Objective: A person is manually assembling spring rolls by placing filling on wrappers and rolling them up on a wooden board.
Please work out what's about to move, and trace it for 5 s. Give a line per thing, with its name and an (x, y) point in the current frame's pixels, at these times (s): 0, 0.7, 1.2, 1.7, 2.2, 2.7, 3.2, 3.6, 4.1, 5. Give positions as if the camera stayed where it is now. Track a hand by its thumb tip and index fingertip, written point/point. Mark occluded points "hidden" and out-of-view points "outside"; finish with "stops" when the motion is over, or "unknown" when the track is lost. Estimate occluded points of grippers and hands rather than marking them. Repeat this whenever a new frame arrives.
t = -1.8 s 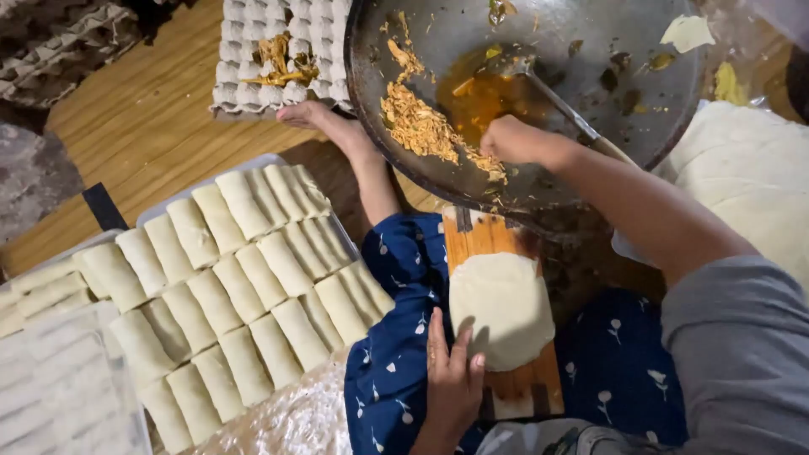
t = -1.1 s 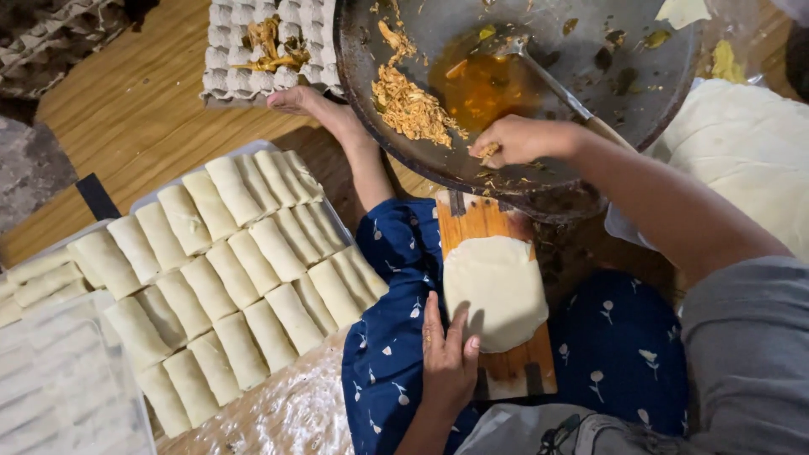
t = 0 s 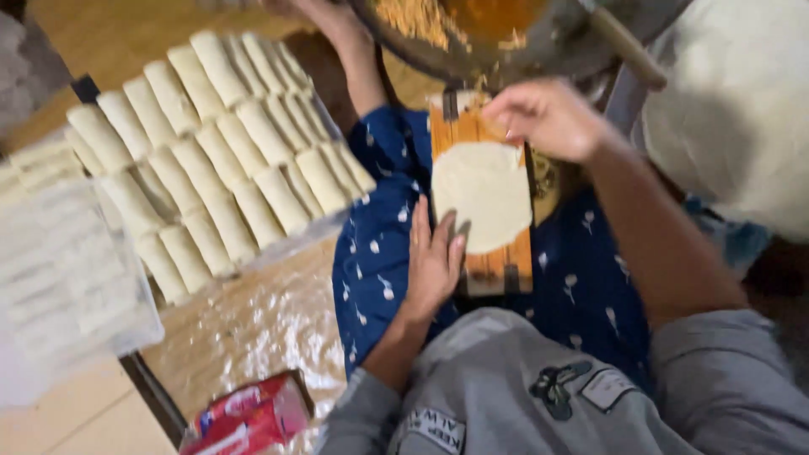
pinch of shredded orange filling: (498, 126) (479, 215) (483, 217) (473, 212) (473, 212) (474, 214) (476, 212) (477, 214) (479, 217) (483, 222)
left hand: (457, 238)/(453, 214) (476, 222)/(473, 212) (472, 221)/(470, 222) (482, 231)/(476, 231) (483, 231)/(481, 233) (469, 230)/(470, 231) (472, 226)/(474, 225) (483, 229)/(481, 228) (482, 233)/(471, 226) (477, 236)/(477, 211)
right hand: (498, 119)/(482, 117) (481, 221)/(478, 211) (495, 213)/(490, 213) (488, 232)/(487, 224) (490, 232)/(484, 227) (492, 224)/(487, 230) (492, 228)/(485, 225) (488, 233)/(482, 222) (498, 224)/(486, 215) (504, 223)/(495, 213)

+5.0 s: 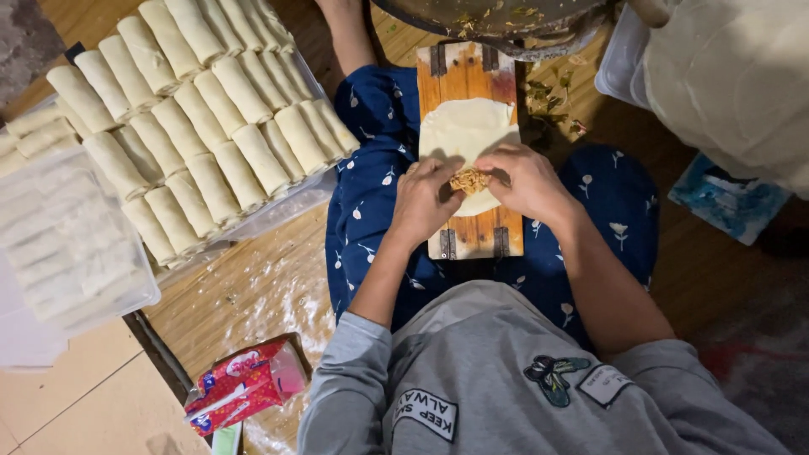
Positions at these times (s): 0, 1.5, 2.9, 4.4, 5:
left hand: (463, 197)/(463, 169) (437, 184)/(434, 171) (456, 203)/(451, 194) (490, 221)/(489, 180) (486, 204)/(491, 182)
right hand: (489, 181)/(480, 171) (470, 196)/(468, 182) (481, 198)/(479, 191) (498, 165)/(492, 156) (495, 227)/(510, 193)

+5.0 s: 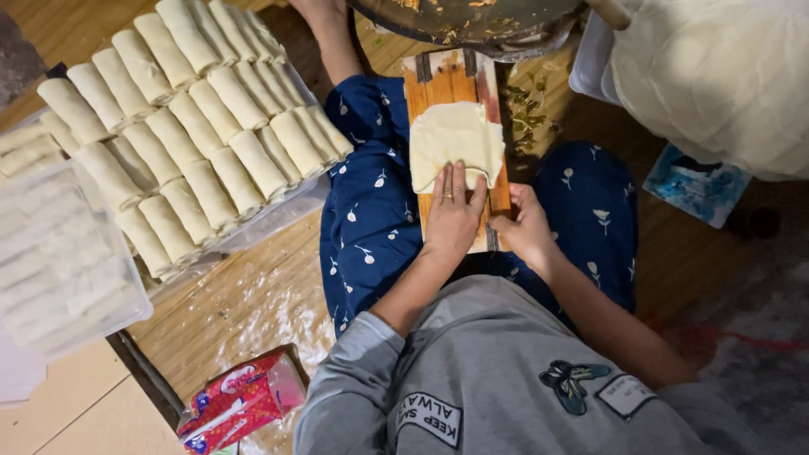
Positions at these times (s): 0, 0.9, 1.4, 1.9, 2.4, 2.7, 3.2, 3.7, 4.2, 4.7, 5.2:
pale spring roll wrapper: (455, 145) (447, 146) (444, 146) (443, 131) (442, 138) (439, 137) (436, 145) (457, 145) (458, 140) (456, 131) (456, 133)
left hand: (480, 199)/(483, 176) (478, 203)/(463, 166) (432, 188)/(423, 186) (448, 181)/(444, 181) (452, 191)/(452, 174) (451, 189)/(451, 176) (467, 187)/(454, 175) (473, 186)/(458, 166) (455, 186)/(455, 173) (449, 148)/(455, 147) (446, 160)/(443, 148)
right hand: (490, 220)/(502, 187) (509, 196)/(515, 159) (439, 187)/(439, 185) (436, 155)/(435, 141) (439, 146)/(443, 121) (440, 143)/(442, 124) (428, 119)/(437, 116) (474, 129)/(478, 125) (471, 186)/(475, 172) (470, 150)/(470, 146) (473, 157)/(475, 146)

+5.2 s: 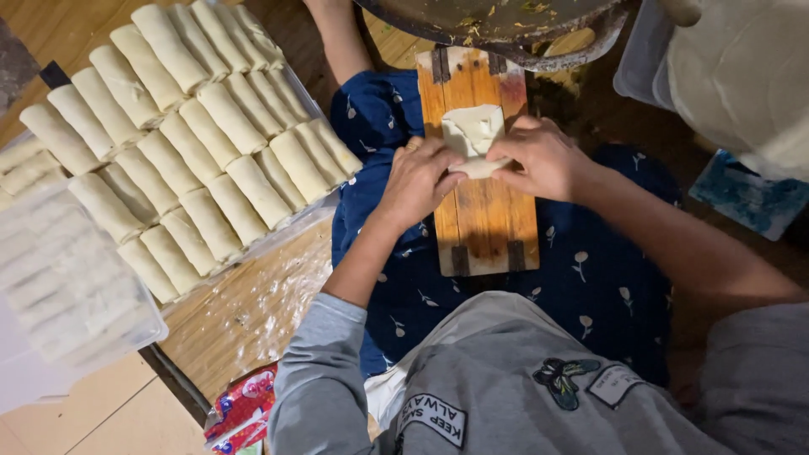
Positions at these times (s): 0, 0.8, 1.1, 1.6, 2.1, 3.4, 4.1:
pale spring roll wrapper: (475, 147) (476, 144) (474, 126) (474, 111) (471, 186) (466, 216) (467, 205)
left hand: (464, 181)/(460, 166) (467, 166)/(476, 133) (459, 121)/(452, 120) (464, 134)/(456, 102) (459, 184)/(449, 165) (462, 213)/(460, 208) (458, 217)/(460, 191)
right hand: (494, 175)/(497, 162) (495, 160)/(496, 134) (495, 121)/(496, 117) (481, 132)/(484, 102) (479, 188)/(494, 168) (467, 225)/(460, 209) (468, 218)/(460, 192)

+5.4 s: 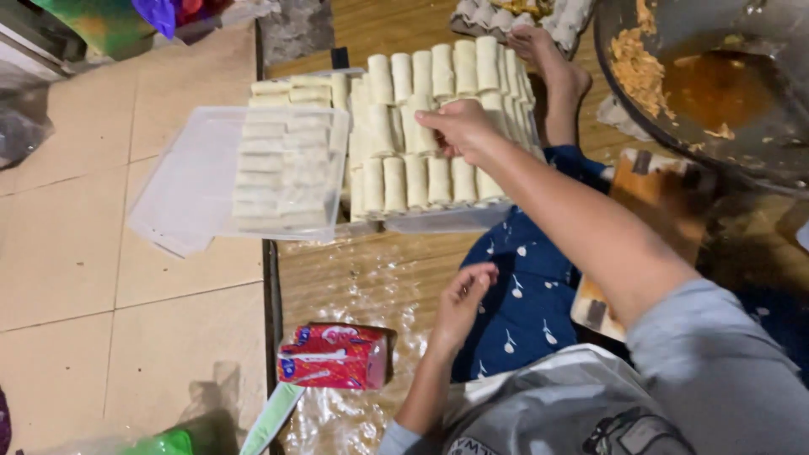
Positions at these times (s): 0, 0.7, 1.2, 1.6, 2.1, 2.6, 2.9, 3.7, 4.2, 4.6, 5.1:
pale spring roll wrapper: (425, 126) (400, 124) stops
left hand: (483, 274)/(491, 265) (479, 286)/(485, 275) (553, 295)/(557, 288) (680, 297)/(680, 301) (652, 281)/(658, 272) (643, 280)/(650, 275) (644, 279)/(650, 274) (641, 281)/(647, 276) (637, 283)/(640, 277) (649, 280)/(654, 276) (655, 279)/(657, 274)
right hand: (417, 115)/(431, 124) (390, 113)/(406, 116) (516, 169)/(517, 177) outside outside outside outside outside outside outside outside

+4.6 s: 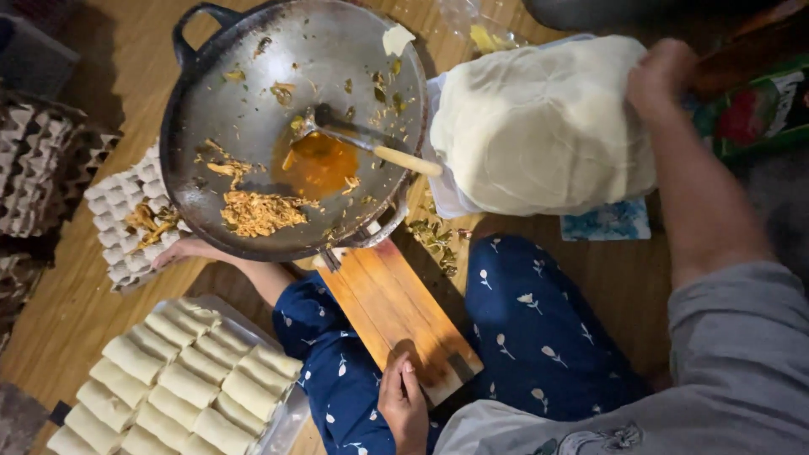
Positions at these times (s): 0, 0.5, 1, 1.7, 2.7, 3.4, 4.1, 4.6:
pale spring roll wrapper: (582, 114) (598, 111) (596, 109) (588, 99) (536, 126) (412, 398) (420, 454) (416, 397)
left hand: (407, 367)/(408, 355) (408, 363)/(408, 352) (406, 363)/(407, 352) (410, 360)/(409, 350) (447, 329)/(446, 317) (382, 420)/(384, 412) outside (398, 446)/(380, 438)
right hand: (644, 71)/(646, 64) (654, 68)/(670, 78) (700, 41)/(700, 59) (641, 40)/(647, 37) (496, 77)/(526, 91) (425, 399)/(406, 375) outside (435, 396)/(446, 392)

